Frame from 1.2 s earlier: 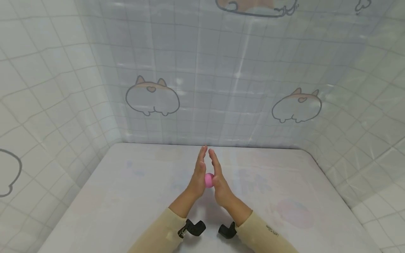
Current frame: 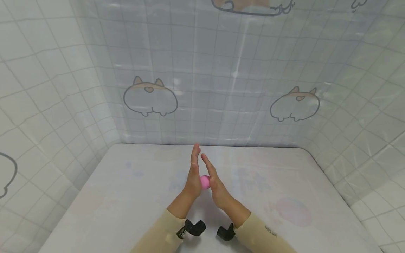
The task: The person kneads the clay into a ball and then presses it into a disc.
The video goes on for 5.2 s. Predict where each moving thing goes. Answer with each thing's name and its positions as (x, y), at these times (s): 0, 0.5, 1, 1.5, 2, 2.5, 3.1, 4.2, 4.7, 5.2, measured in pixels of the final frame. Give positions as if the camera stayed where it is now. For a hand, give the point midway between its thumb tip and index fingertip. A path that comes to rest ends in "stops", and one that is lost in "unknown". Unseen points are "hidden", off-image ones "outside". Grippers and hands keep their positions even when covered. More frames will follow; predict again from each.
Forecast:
pink clay ball: (205, 182) (207, 182) (209, 181) (208, 183) (214, 184) (211, 184) (207, 185) (210, 185) (208, 189) (213, 182)
left hand: (190, 153) (197, 159) (197, 160) (196, 156) (205, 165) (200, 163) (196, 157) (197, 161) (194, 162) (191, 158)
right hand: (203, 167) (206, 162) (208, 158) (207, 166) (215, 157) (209, 160) (206, 166) (208, 162) (202, 167) (211, 160)

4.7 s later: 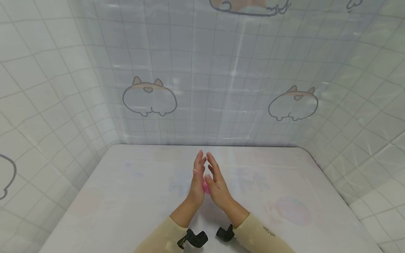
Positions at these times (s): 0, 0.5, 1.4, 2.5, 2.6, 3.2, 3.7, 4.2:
pink clay ball: (206, 186) (211, 179) (235, 161) hidden hidden hidden hidden hidden
left hand: (192, 160) (190, 156) (177, 155) (173, 173) (175, 175) (179, 180) (180, 177) (179, 176)
right hand: (201, 165) (209, 158) (219, 149) (218, 169) (217, 172) (215, 178) (212, 178) unknown

